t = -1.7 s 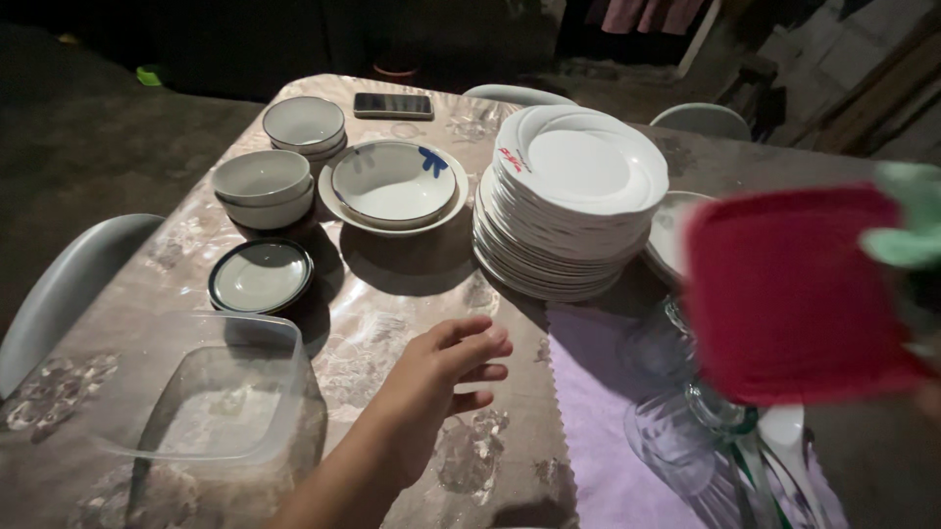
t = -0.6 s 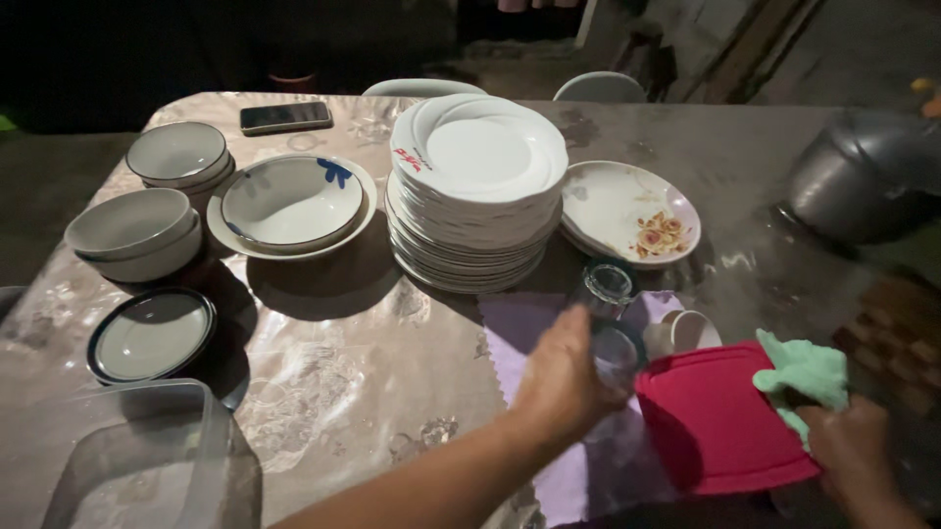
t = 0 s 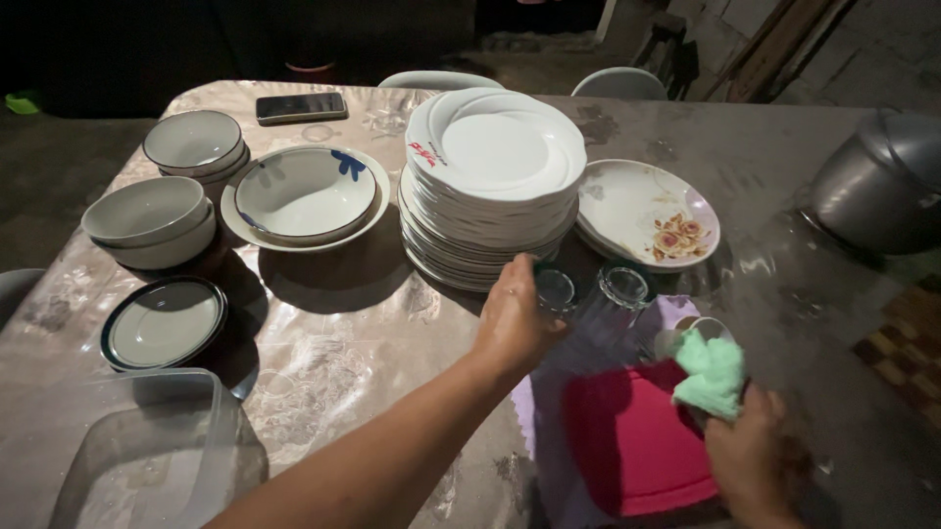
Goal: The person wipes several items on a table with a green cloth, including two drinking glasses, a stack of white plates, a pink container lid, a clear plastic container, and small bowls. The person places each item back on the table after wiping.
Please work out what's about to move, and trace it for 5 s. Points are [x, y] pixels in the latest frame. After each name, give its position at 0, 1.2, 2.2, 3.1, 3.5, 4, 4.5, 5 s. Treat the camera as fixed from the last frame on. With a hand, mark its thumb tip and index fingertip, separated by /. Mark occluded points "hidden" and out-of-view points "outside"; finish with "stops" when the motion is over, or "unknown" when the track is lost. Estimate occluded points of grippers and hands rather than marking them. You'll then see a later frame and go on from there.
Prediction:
pink container lid: [640, 438] [635, 469] stops
green cloth: [710, 372] [536, 310] [530, 282] [403, 415] [416, 416] [437, 364] [415, 405] [420, 401]
clear plastic container: [125, 453] [250, 388] [422, 352] [412, 311] [427, 309] [439, 274] [407, 352] [417, 347]
clear drinking glass: [547, 306] hidden hidden [528, 328] stops
left hand: [562, 324]/[534, 262] [237, 451]/[255, 430] [372, 357]/[343, 358] [394, 327]/[320, 288] [409, 324]/[320, 288] [413, 321]/[335, 308] [334, 328]/[325, 354] [349, 305]/[335, 335]
right hand: [716, 415]/[732, 392] [548, 342]/[532, 310] [517, 316]/[519, 296] [419, 480]/[422, 445] [417, 477]/[400, 419] [405, 408]/[433, 378] [435, 429]/[408, 386] [455, 421]/[427, 392]

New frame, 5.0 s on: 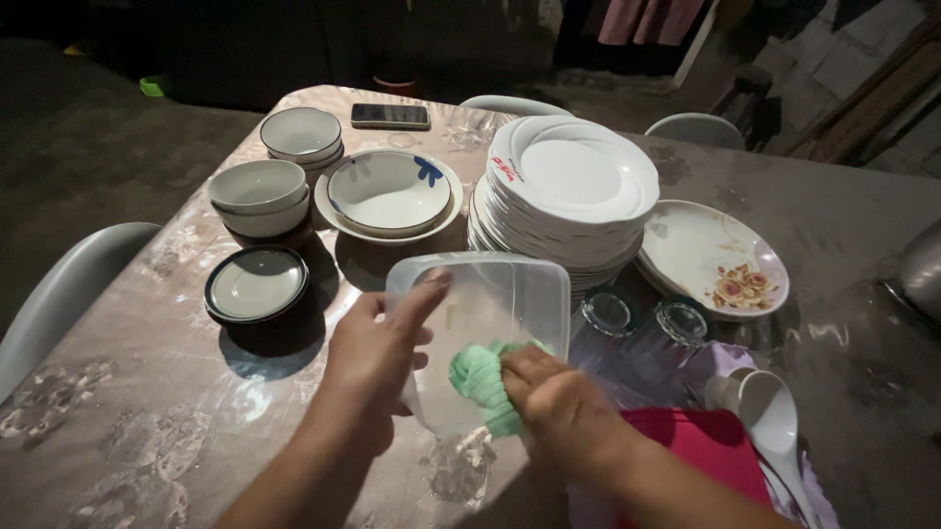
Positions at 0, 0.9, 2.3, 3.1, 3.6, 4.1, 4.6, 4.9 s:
green cloth: [485, 382] [470, 382] [492, 390] [518, 377] [442, 339] [444, 316] [434, 298] [464, 309]
clear plastic container: [479, 338] [473, 319] [496, 314] [480, 349] [478, 341] [471, 335] [480, 325] [453, 313]
left hand: [447, 279]/[419, 309] [448, 294]/[437, 321] [471, 292]/[437, 301] [416, 291]/[414, 315] [408, 304]/[396, 306] [397, 303]/[395, 299] [405, 293]/[399, 292] [403, 282]/[386, 274]
right hand: [514, 407]/[494, 374] [455, 438]/[472, 404] [458, 457]/[488, 404] [514, 349]/[501, 390] [452, 410]/[425, 385] [437, 385]/[414, 382] [435, 365]/[420, 344] [467, 339]/[482, 322]

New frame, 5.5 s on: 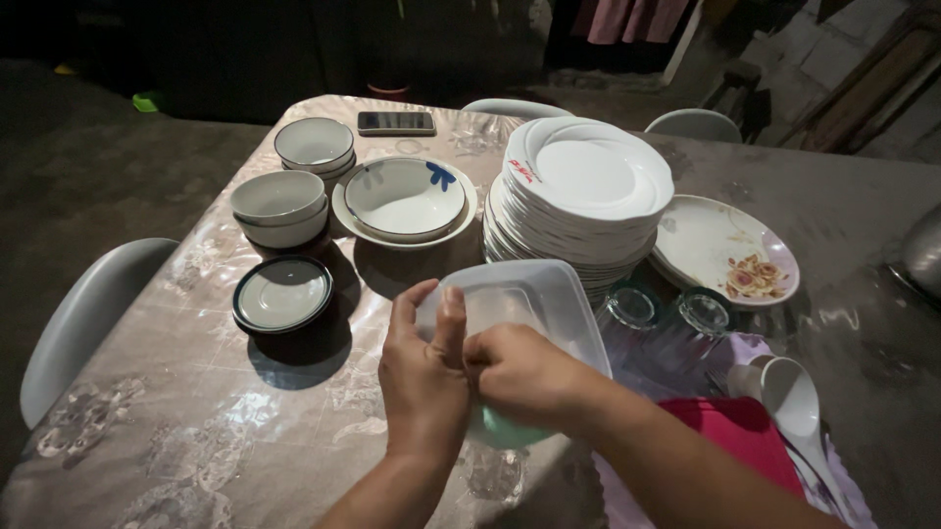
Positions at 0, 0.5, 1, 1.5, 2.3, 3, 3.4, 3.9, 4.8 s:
green cloth: [503, 426] [518, 320] [496, 361] [469, 329] [589, 321] [585, 304] [581, 301] [494, 302] [616, 318]
clear plastic container: [518, 331] [503, 351] [516, 345] [549, 335] [524, 355] [498, 293] [535, 337] [534, 327] [519, 323]
left hand: [459, 286]/[436, 290] [441, 288]/[447, 306] [452, 295]/[442, 314] [488, 303]/[471, 324] [423, 324]/[472, 371] [634, 464]/[644, 448] [541, 223]/[515, 252] [457, 252]/[478, 298] [416, 249]/[443, 292]
right hand: [470, 381]/[450, 383] [523, 279]/[501, 290] [500, 398]/[502, 366] [505, 349]/[486, 337] [575, 273]/[586, 306] [611, 229]/[579, 265] [576, 244]/[556, 283] [491, 326]/[489, 311] [612, 239]/[562, 253]

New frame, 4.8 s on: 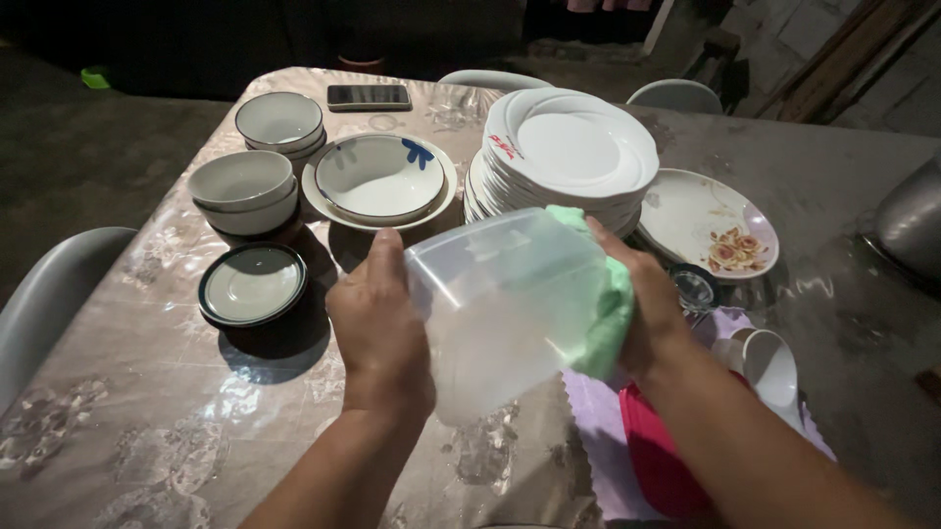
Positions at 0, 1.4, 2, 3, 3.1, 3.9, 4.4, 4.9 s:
green cloth: [600, 301] [469, 289] [599, 291] [492, 302] [509, 299] [440, 341] [490, 334] [464, 355]
clear plastic container: [500, 312] [490, 311] [526, 349] [488, 375] [478, 367] [499, 324] [484, 392] [492, 403]
left hand: [387, 237]/[418, 283] [407, 235]/[439, 295] [401, 251]/[443, 277] [394, 298]/[432, 328] [384, 306]/[417, 322] [385, 330]/[414, 330] [380, 337]/[426, 357] [388, 324]/[432, 351]
right hand: [594, 219]/[542, 235] [485, 279]/[466, 256] [588, 220]/[566, 265] [489, 258]/[492, 276] [512, 258]/[505, 262] [415, 392]/[402, 340] [479, 277]/[474, 299] [436, 293]/[444, 316]

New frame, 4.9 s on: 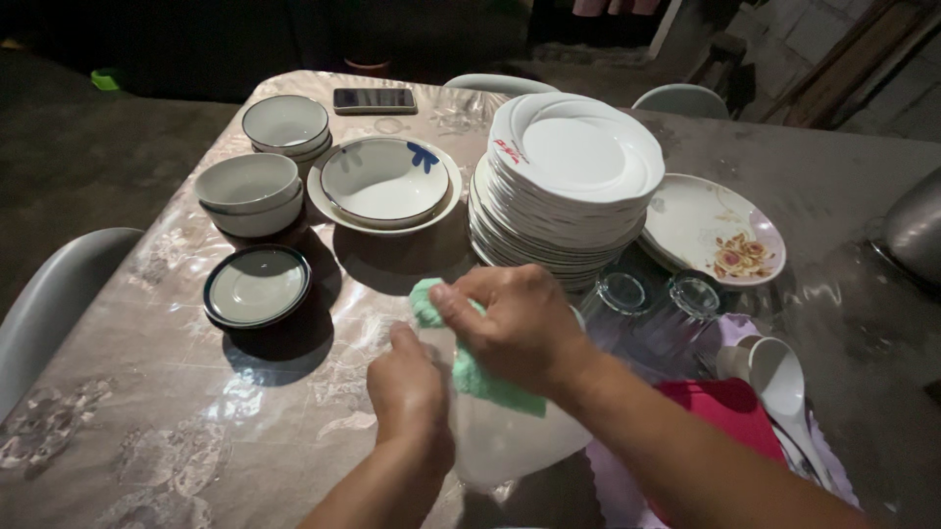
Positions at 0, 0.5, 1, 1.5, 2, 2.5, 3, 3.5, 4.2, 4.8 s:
green cloth: [473, 356] [570, 336] [559, 322] [513, 337] [552, 325] [583, 319] [564, 286] [539, 316] [525, 316] [558, 306]
clear plastic container: [500, 404] [478, 340] [517, 391] [501, 400] [476, 340] [486, 318] [481, 318] [459, 312] [475, 322] [471, 257]
left hand: [398, 323]/[441, 351] [363, 304]/[400, 321] [454, 271]/[469, 308] [457, 284]/[459, 315] [387, 263]/[405, 276] [368, 328]/[402, 328] [432, 271]/[459, 309] [428, 265]/[454, 285] [459, 270]/[457, 287] [532, 351]/[566, 333]
right hand: [447, 293]/[454, 316] [561, 275]/[536, 290] [508, 270]/[516, 306] [480, 277]/[484, 293] [557, 262]/[542, 300] [590, 279]/[568, 280] [599, 225]/[562, 237] [540, 251]/[514, 276] [507, 260]/[498, 289] [582, 229]/[545, 246]

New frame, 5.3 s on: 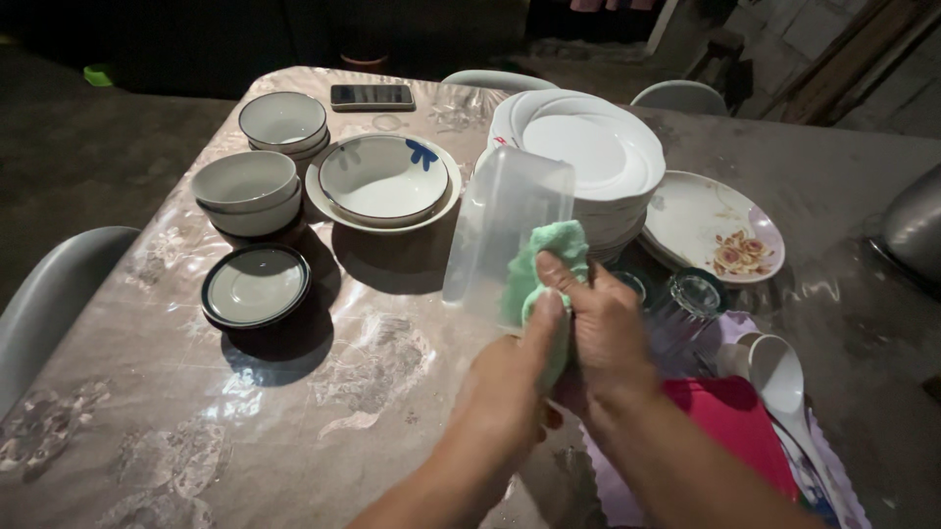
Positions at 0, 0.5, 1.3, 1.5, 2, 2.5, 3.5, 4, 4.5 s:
green cloth: [544, 279] [524, 285] [584, 321] [595, 313] [589, 341] [515, 400] [832, 508] [833, 449] [727, 345]
clear plastic container: [503, 242] [480, 249] [500, 379] [513, 372] [504, 332] [472, 306] [719, 441] [728, 431] [715, 448]
left hand: [535, 312]/[552, 363] [544, 369]/[537, 387] [478, 276]/[475, 305] [427, 283]/[451, 302] [431, 296]/[415, 308] [445, 268]/[510, 300] [660, 425]/[606, 391] [675, 399]/[627, 380] [602, 393]/[605, 394]
right hand: [549, 257]/[539, 263] [522, 278]/[510, 286] [565, 238]/[542, 280] [589, 239]/[561, 272] [596, 269]/[584, 285] [519, 343]/[482, 371] [814, 424]/[766, 434] [810, 421]/[835, 430] [713, 329]/[717, 320]

